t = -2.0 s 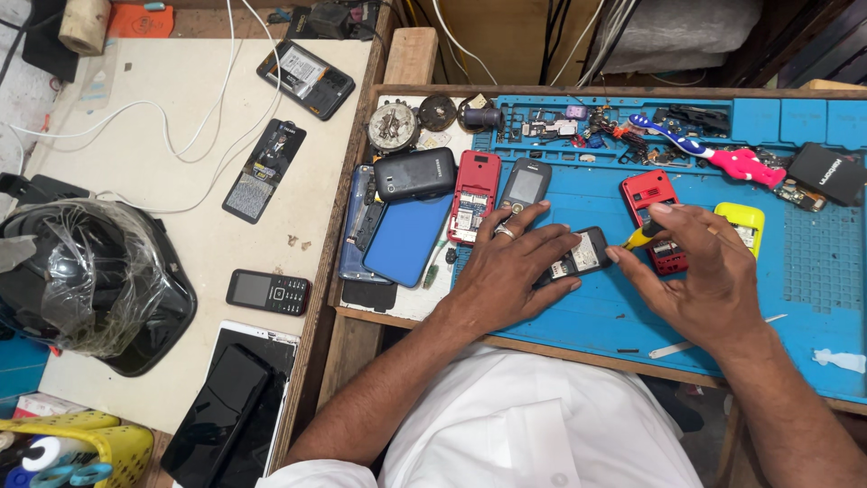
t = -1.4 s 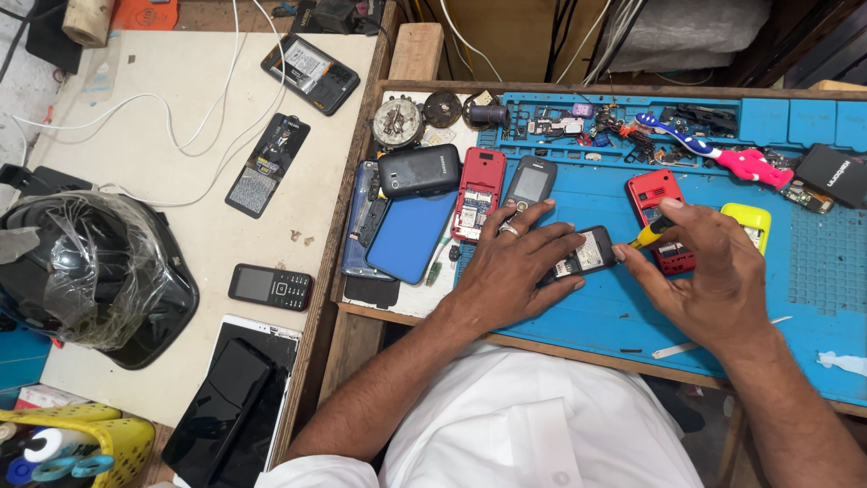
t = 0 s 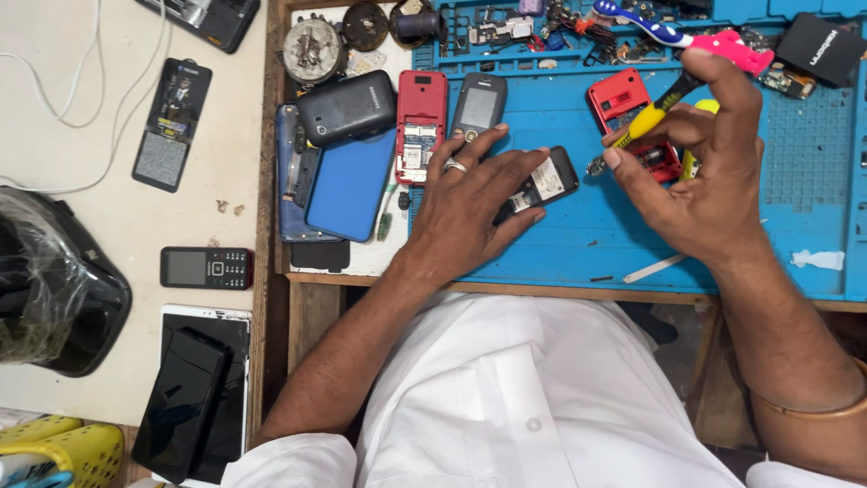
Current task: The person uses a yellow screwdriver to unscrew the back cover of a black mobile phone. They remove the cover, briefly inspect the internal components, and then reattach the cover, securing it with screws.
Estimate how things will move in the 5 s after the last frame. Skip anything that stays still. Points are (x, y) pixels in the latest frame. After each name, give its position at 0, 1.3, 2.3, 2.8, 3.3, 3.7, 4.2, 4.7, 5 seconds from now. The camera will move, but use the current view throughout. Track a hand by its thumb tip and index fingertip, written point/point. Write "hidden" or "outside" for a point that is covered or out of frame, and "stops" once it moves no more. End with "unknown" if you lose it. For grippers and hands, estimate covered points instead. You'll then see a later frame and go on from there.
yellow and black screwdriver: (646, 121) (632, 134) (603, 157) (600, 155) stops
right hand: (615, 148)/(695, 68) (615, 162)/(656, 116) (584, 179)/(628, 124) (580, 183)/(616, 123) (583, 186)/(622, 122) (582, 184)/(617, 121) (579, 181)/(620, 116) (576, 178)/(618, 117) (580, 187)/(609, 115)

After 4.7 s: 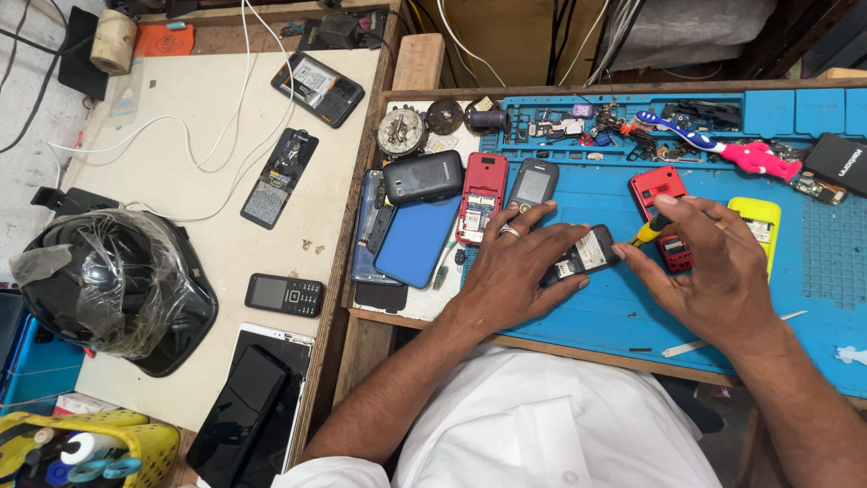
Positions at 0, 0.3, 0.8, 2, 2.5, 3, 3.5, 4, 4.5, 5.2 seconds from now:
yellow and black screwdriver: (648, 232) (643, 233) (643, 234) (649, 233) (651, 233) (654, 229) (669, 218) (702, 199) (679, 208) (652, 233)
right hand: (623, 252)/(663, 204) (627, 260)/(656, 201) (628, 260)/(658, 201) (625, 256)/(666, 203) (630, 256)/(671, 201) (635, 252)/(675, 192) (637, 239)/(698, 175) (666, 225)/(746, 165) (654, 234)/(717, 173) (630, 258)/(669, 209)

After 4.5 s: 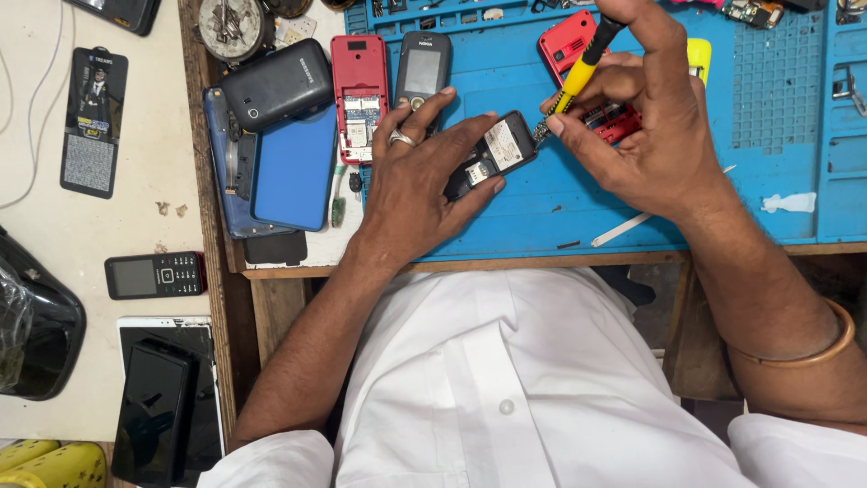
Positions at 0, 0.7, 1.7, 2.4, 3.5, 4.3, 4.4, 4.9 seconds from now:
yellow and black screwdriver: (578, 76) (553, 117) (551, 120) (547, 121) (549, 126) (551, 109) stops
right hand: (557, 116)/(616, 16) (536, 152)/(565, 82) (541, 156)/(560, 85) (536, 152)/(558, 83) (539, 159)/(553, 97) (537, 147)/(565, 67) (534, 145)/(565, 62) (532, 149)/(559, 68)

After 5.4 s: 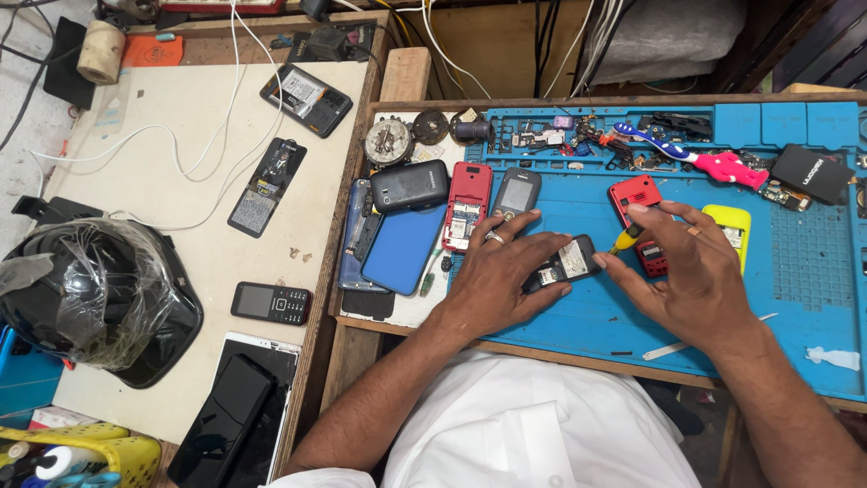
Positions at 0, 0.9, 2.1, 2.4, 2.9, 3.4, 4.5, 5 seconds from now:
yellow and black screwdriver: (625, 240) (620, 245) (623, 239) (621, 242) (625, 239) (623, 239) (649, 237) (707, 234)
right hand: (605, 264)/(636, 211) (606, 272)/(626, 226) (605, 262)/(634, 211) (602, 264)/(636, 215) (604, 259)/(634, 217) (605, 260)/(636, 212) (623, 260)/(660, 205) (672, 256)/(724, 199)

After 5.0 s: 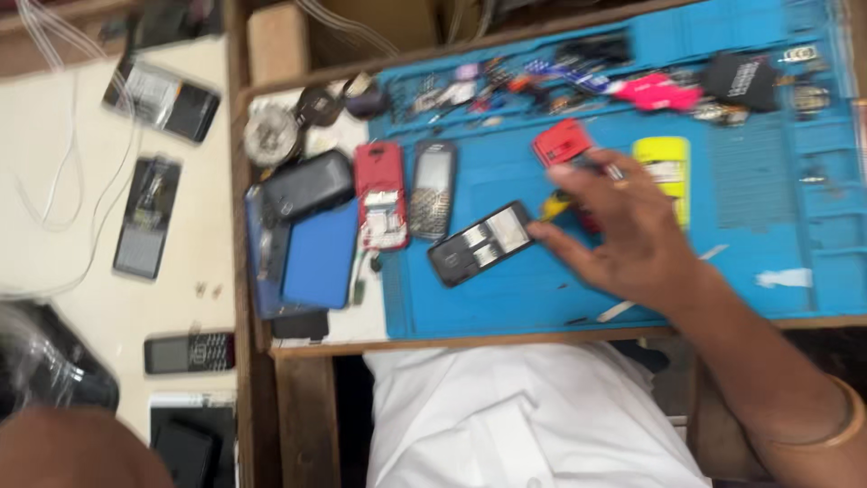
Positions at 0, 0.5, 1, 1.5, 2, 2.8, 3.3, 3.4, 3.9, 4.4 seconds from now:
yellow and black screwdriver: (555, 205) (486, 230) (503, 216) (501, 218) (496, 220) (489, 222) (490, 224) (493, 219) (496, 220) (501, 201)
right hand: (533, 230)/(560, 170) (473, 255)/(487, 200) (490, 244)/(504, 190) (489, 245)/(499, 193) (487, 245)/(498, 195) (481, 247)/(489, 198) (482, 248)/(492, 202) (485, 245)/(496, 195) (488, 243)/(499, 182) (493, 233)/(506, 158)

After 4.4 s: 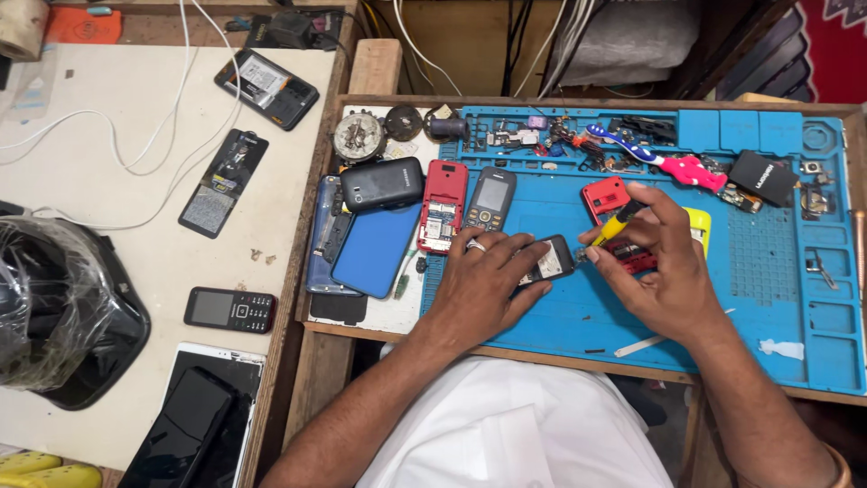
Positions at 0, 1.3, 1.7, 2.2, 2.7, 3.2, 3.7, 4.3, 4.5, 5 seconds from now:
yellow and black screwdriver: (612, 228) (613, 228) (593, 243) stops
right hand: (593, 256)/(632, 189) (588, 253)/(641, 191) (582, 267)/(610, 217) (575, 269)/(605, 227) (577, 263)/(609, 222) (577, 265)/(606, 222) (577, 267)/(607, 223) (575, 264)/(607, 221) (576, 261)/(611, 213) (577, 263)/(605, 222)

